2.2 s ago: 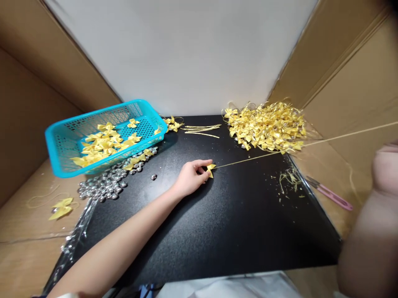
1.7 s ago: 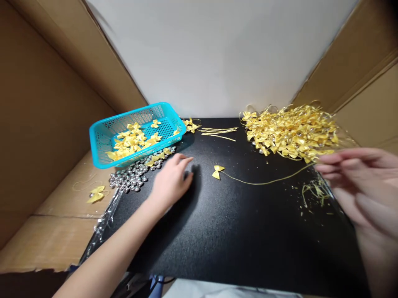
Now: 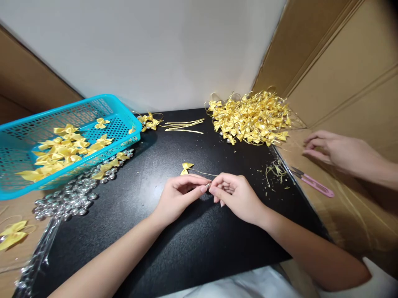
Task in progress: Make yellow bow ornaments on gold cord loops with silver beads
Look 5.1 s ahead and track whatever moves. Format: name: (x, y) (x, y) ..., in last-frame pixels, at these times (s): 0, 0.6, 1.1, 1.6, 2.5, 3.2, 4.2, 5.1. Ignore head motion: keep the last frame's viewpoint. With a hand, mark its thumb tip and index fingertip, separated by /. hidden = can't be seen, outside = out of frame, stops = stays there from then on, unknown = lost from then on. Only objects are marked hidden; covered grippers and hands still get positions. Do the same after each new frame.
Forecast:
yellow ribbon bow: (186, 169) (186, 169) (186, 169) (186, 169) (185, 165) (188, 166) (208, 173) (209, 175)
needle with gold thread: (206, 174) (201, 175) hidden hidden (241, 166) (255, 167) (214, 174) (215, 174)
silver bead: (207, 187) (210, 184) (194, 169) (194, 169) (191, 166) (193, 168) hidden hidden
left hand: (210, 188)/(210, 186) (185, 170)/(185, 175) unknown
right hand: (206, 190)/(211, 193) (210, 186)/(206, 185) (210, 186)/(202, 174) (224, 170)/(222, 157) (324, 153)/(329, 151) outside (215, 176)/(222, 188) (214, 177)/(219, 189)

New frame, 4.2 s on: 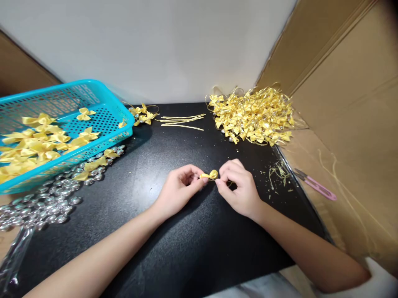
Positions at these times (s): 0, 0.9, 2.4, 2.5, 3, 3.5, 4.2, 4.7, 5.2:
yellow ribbon bow: (210, 175) (211, 178) (208, 184) (213, 186) (212, 182) (206, 178) (194, 175) (201, 176) (203, 179)
needle with gold thread: (218, 176) (218, 177) (213, 189) (213, 181) (222, 179) (296, 144) (240, 146) (242, 147) (243, 150)
silver bead: hidden hidden (204, 180) (204, 180) (205, 180) (206, 182) (191, 176) (198, 176) (202, 180)
left hand: (210, 179)/(205, 180) (210, 180)/(206, 184) (206, 187)/(206, 191) (208, 191)/(209, 195) (206, 187)/(208, 192) (202, 179)/(200, 183) (196, 171)/(196, 167) (198, 176)/(199, 174) (209, 189)/(207, 176)
right hand: (218, 179)/(226, 192) (217, 180)/(223, 194) (209, 195)/(216, 186) (210, 190)/(217, 184) (234, 164)/(231, 169) outside (307, 112)/(314, 111) (305, 113)/(312, 112) (313, 111)/(315, 111)

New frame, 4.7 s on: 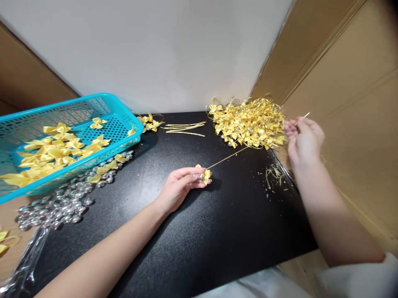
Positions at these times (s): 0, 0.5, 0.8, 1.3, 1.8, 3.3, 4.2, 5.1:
yellow ribbon bow: (205, 175) (206, 178) (206, 181) (207, 178) (210, 184) (210, 191) hidden (226, 226)
needle with gold thread: (240, 151) (241, 153) (241, 154) (241, 153) hidden (216, 174) (204, 169) (204, 168)
left hand: (202, 176)/(203, 174) (212, 188)/(209, 176) (207, 180)/(209, 178) (210, 185)/(209, 175) (212, 192)/(214, 180) (216, 195)/(213, 191) (218, 228)/(223, 229) (223, 227)/(225, 223)

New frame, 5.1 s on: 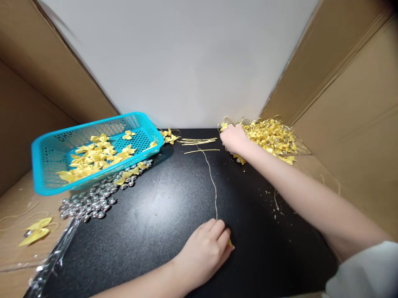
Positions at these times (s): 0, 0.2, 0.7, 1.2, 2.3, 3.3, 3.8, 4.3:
yellow ribbon bow: (231, 243) (229, 241) (227, 237) (227, 237) (225, 245) (225, 249) (234, 246) (236, 244)
needle with gold thread: (212, 180) (212, 180) (216, 175) (225, 169) (222, 193) (224, 179) stops
short gold cord piece: (202, 151) (202, 151) (233, 151) (256, 119) (219, 180) (228, 239) (241, 257) (243, 266)
left hand: (228, 244)/(229, 240) (227, 243)/(229, 238) (230, 241)/(229, 234) (231, 243)/(230, 235) (205, 198)/(201, 185) (218, 228)/(216, 231) (229, 239)/(225, 240) (232, 249)/(235, 245)
right hand: (222, 145)/(220, 143) (213, 151)/(215, 147) (249, 146)/(245, 145) (259, 111)/(262, 118) (232, 172)/(230, 177) (239, 243)/(240, 239) (244, 246)/(246, 243) (244, 243)/(245, 243)

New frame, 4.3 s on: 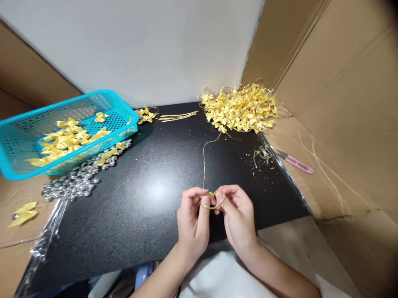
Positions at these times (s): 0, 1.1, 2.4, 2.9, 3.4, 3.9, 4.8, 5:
yellow ribbon bow: (212, 196) (210, 198) (207, 195) (202, 171) (202, 169) (200, 173) (187, 155) (183, 151)
needle with gold thread: (204, 150) (204, 150) (204, 150) (204, 150) (204, 150) (204, 150) (215, 156) (219, 153)
short gold cord piece: (212, 208) (214, 216) (209, 205) (203, 180) (201, 178) (199, 174) (179, 157) (175, 154)
left hand: (207, 199)/(209, 196) (210, 205)/(210, 202) (201, 198)/(202, 199) (203, 174)/(201, 175) (204, 173)/(202, 174) (200, 175)/(200, 179) (186, 157)/(185, 159) (182, 152)/(181, 154)
right hand: (218, 193)/(220, 195) (212, 201)/(209, 206) (211, 198)/(209, 202) (205, 173)/(202, 176) (204, 169)/(200, 173) (201, 173)/(197, 171) (236, 152)/(241, 163) (251, 143)/(256, 158)

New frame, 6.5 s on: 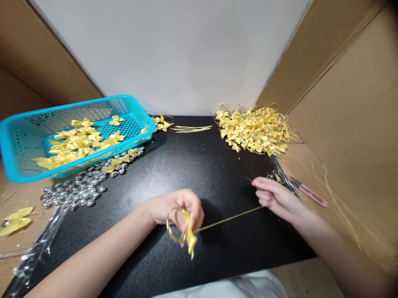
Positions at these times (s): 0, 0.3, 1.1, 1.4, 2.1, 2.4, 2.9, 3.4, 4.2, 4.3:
yellow ribbon bow: (190, 237) (200, 263) (203, 179) (203, 178) (205, 179) stops
needle with gold thread: (232, 218) (228, 196) (217, 183) (217, 182) (216, 182) (216, 182) (216, 183) (221, 187) stops
short gold cord piece: (175, 225) (186, 250) (192, 177) (192, 176) (193, 177) (192, 177) (192, 178) stops
left hand: (189, 229)/(187, 229) (203, 258)/(200, 259) (204, 178)/(199, 179) (201, 178)/(195, 174) (202, 179)/(198, 176) (202, 179)/(198, 176) (204, 181)/(199, 177) stops
right hand: (254, 182)/(255, 186) (225, 156)/(228, 157) (217, 187)/(217, 197) (217, 188)/(215, 197) (216, 190)/(217, 200) (217, 190)/(218, 200) (215, 188)/(213, 196) (218, 185)/(213, 189) stops

